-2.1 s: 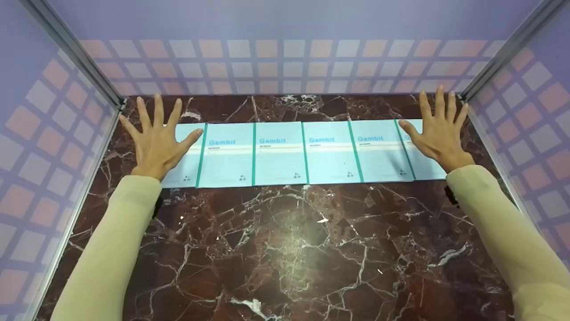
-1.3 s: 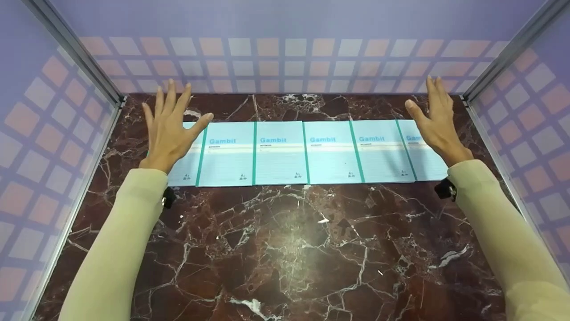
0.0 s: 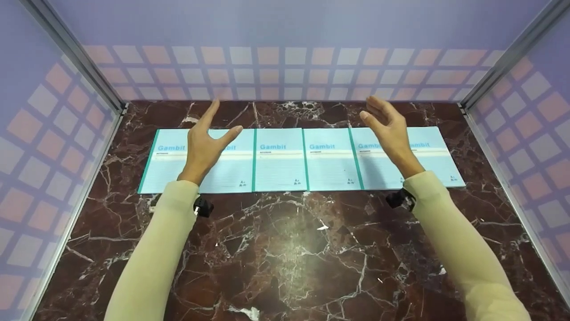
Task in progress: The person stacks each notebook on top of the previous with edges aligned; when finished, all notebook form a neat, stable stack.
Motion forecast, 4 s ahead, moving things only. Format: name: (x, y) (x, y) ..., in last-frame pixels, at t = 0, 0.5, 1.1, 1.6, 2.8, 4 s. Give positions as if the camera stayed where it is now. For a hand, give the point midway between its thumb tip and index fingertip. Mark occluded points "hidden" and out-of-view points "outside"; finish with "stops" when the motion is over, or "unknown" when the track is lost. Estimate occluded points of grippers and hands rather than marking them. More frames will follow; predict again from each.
left hand: (227, 111) (239, 120) (253, 139) (259, 155) (261, 163) (261, 166)
right hand: (363, 103) (342, 114) (318, 134) (304, 151) (298, 166) (298, 169)

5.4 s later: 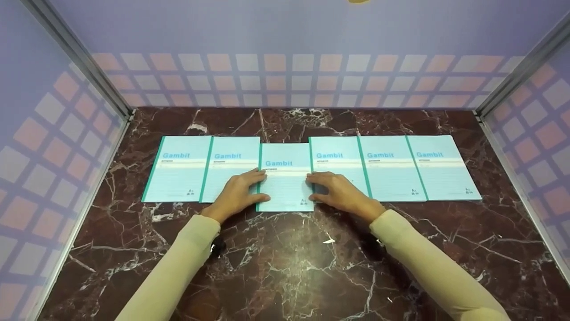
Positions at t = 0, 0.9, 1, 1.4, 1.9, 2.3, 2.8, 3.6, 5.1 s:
light blue Gambit notebook: (285, 177) (285, 182) (285, 183) (285, 184) (285, 188) (286, 189) (286, 189) (285, 188) (286, 172)
left hand: (266, 182) (266, 188) (266, 189) (266, 191) (266, 194) (263, 196) (254, 204) (257, 209) (256, 182)
right hand: (304, 186) (305, 192) (305, 193) (305, 194) (305, 198) (308, 198) (313, 209) (310, 213) (310, 192)

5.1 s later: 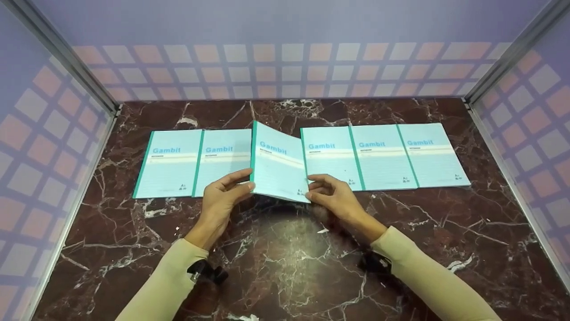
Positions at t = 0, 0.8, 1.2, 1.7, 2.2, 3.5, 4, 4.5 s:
light blue Gambit notebook: (279, 163) (297, 147) (310, 141) (320, 143) (327, 150) (330, 155) stops
left hand: (249, 175) (268, 169) (281, 165) (295, 165) (304, 169) (308, 175) stops
right hand: (303, 183) (325, 165) (339, 160) (349, 157) (355, 162) (354, 171) (352, 173) (351, 175)

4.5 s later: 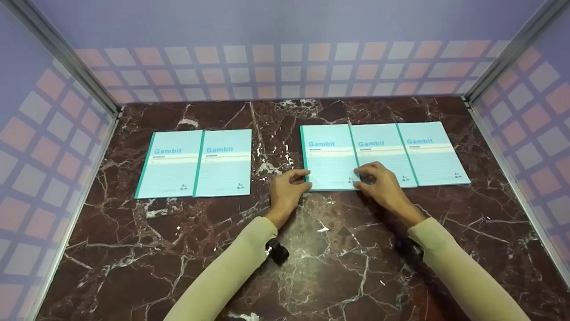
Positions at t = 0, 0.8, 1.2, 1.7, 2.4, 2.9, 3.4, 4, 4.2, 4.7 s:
light blue Gambit notebook: (330, 156) (329, 156) (325, 157) (317, 158) (317, 158) (310, 156) (300, 156) stops
left hand: (308, 174) (307, 172) (301, 172) (293, 177) (293, 183) (285, 181) (275, 181) (275, 182) (275, 182) (277, 171)
right hand: (350, 174) (350, 174) (346, 176) (339, 179) (341, 180) (333, 178) (324, 177) (323, 178) (323, 178) (328, 175)

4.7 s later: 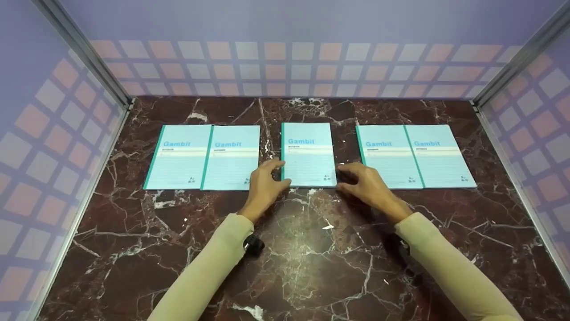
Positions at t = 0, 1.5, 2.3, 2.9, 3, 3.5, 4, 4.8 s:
left hand: (285, 168) (357, 166) (367, 173) (370, 169) (370, 169) (375, 170) (369, 162) (358, 161)
right hand: (334, 173) (406, 163) (407, 171) (405, 174) (406, 174) (405, 174) (406, 167) (405, 168)

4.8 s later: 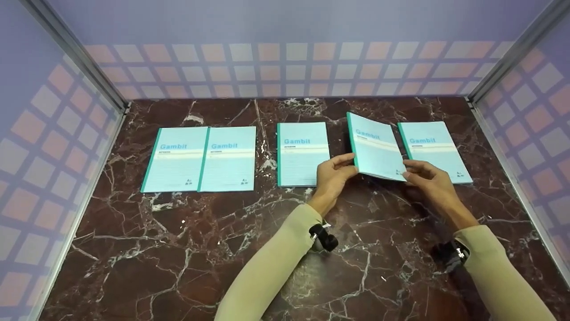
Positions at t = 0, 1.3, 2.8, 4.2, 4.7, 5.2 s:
light blue Gambit notebook: (376, 147) (326, 138) (305, 151) stops
left hand: (353, 159) (299, 161) (278, 172) (279, 177) (275, 176) (251, 169)
right hand: (401, 165) (353, 153) (324, 169) (327, 175) (325, 171) (297, 169)

